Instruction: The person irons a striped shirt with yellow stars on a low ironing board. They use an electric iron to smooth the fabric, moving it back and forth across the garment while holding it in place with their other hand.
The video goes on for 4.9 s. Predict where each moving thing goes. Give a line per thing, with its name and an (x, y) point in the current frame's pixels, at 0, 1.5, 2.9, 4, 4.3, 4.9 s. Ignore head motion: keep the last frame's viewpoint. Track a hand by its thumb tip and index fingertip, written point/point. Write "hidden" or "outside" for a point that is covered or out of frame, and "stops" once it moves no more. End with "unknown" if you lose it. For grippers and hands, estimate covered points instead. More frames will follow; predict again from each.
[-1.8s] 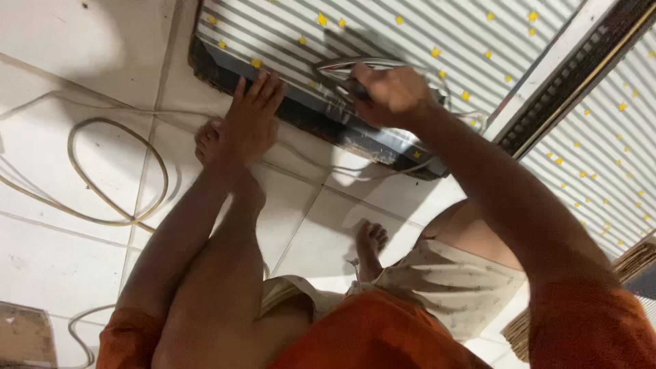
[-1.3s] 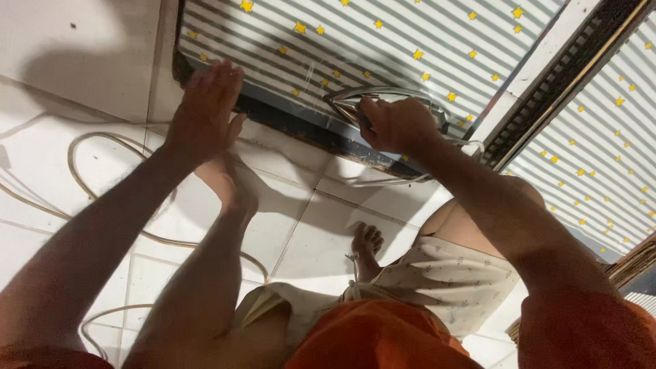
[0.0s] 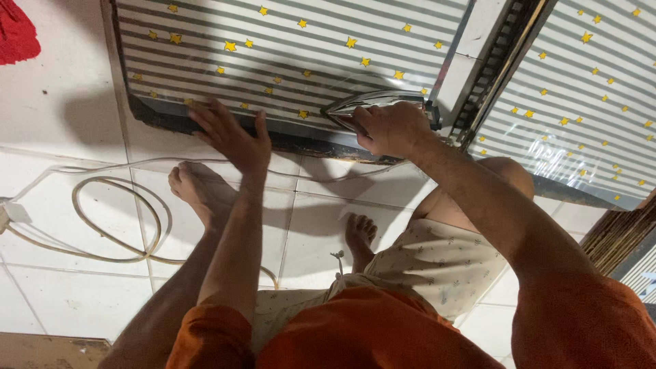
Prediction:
black and silver electric iron: (373, 113) (399, 79) (364, 46) outside outside (147, 93)
left hand: (270, 110)/(210, 97) (325, 133)/(289, 105) (320, 129)/(275, 99) (236, 85)/(177, 66) (188, 101)/(136, 71) (177, 205)/(182, 210)
right hand: (357, 131)/(360, 118) (398, 73)/(415, 64) (358, 42)/(379, 32) outside outside (129, 114)/(147, 76)

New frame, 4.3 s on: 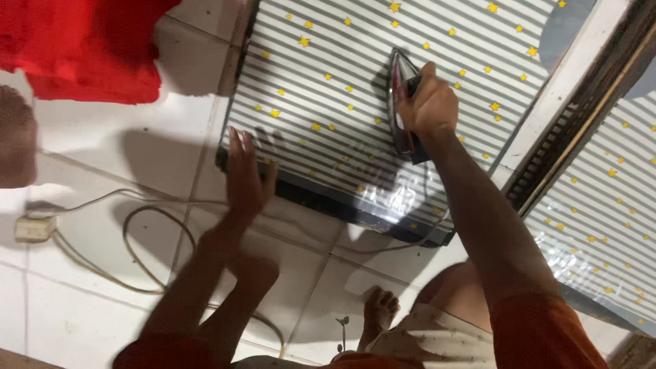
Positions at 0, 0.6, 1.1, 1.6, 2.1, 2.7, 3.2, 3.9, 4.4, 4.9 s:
black and silver electric iron: (410, 105) (260, 159) (89, 161) (110, 165) (110, 165) (110, 165) (110, 165) (93, 162) (244, 217) (531, 186)
left hand: (276, 165)/(247, 137) (236, 251)/(237, 257) (194, 273)/(206, 273) (210, 251)/(223, 247) (230, 174)/(220, 138) (239, 156)/(226, 137) (242, 125)/(235, 122) (108, 169)/(110, 172) (227, 209)/(233, 208) (395, 133)/(384, 99)
right hand: (399, 86)/(421, 85) (246, 174)/(265, 146) (118, 188)/(109, 171) (156, 200)/(137, 179) (451, 231)/(474, 216) (474, 221)/(473, 216) (485, 219)/(487, 220) (479, 217)/(489, 206) (245, 284)/(251, 227) (553, 172)/(585, 150)

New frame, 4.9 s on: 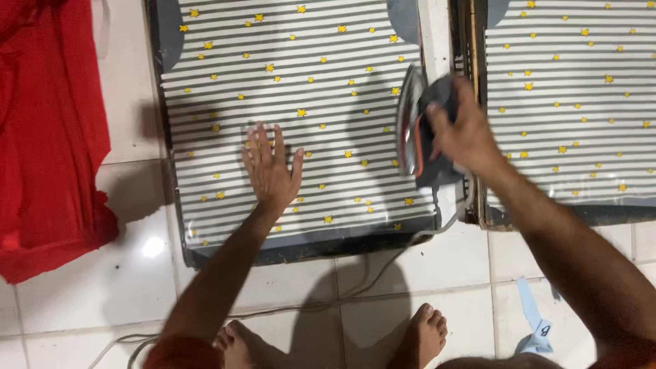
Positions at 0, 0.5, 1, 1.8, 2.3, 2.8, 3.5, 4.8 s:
black and silver electric iron: (426, 128) (387, 8) (390, 16) (387, 11) (388, 6) (385, 10) (213, 36) (194, 43)
left hand: (302, 151)/(280, 131) (303, 149)/(277, 123) (301, 147)/(277, 120) (301, 147)/(277, 122) (301, 148)/(277, 122) (302, 150)/(276, 123) (270, 157)/(240, 136) (292, 160)/(262, 134)
right hand: (432, 106)/(444, 76) outside outside outside outside outside outside/(198, 7) (175, 16)/outside

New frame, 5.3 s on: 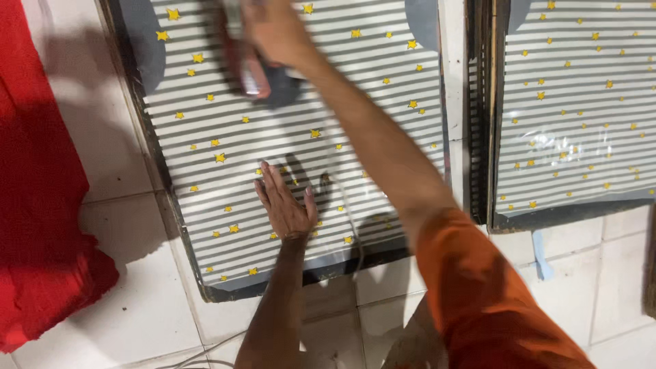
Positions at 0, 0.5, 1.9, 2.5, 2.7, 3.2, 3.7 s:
black and silver electric iron: (251, 56) hidden outside outside outside (115, 368) (115, 368)
left hand: (304, 187)/(272, 168) (316, 179)/(282, 160) (198, 344)/(211, 346) outside outside outside (220, 251)/(222, 248)

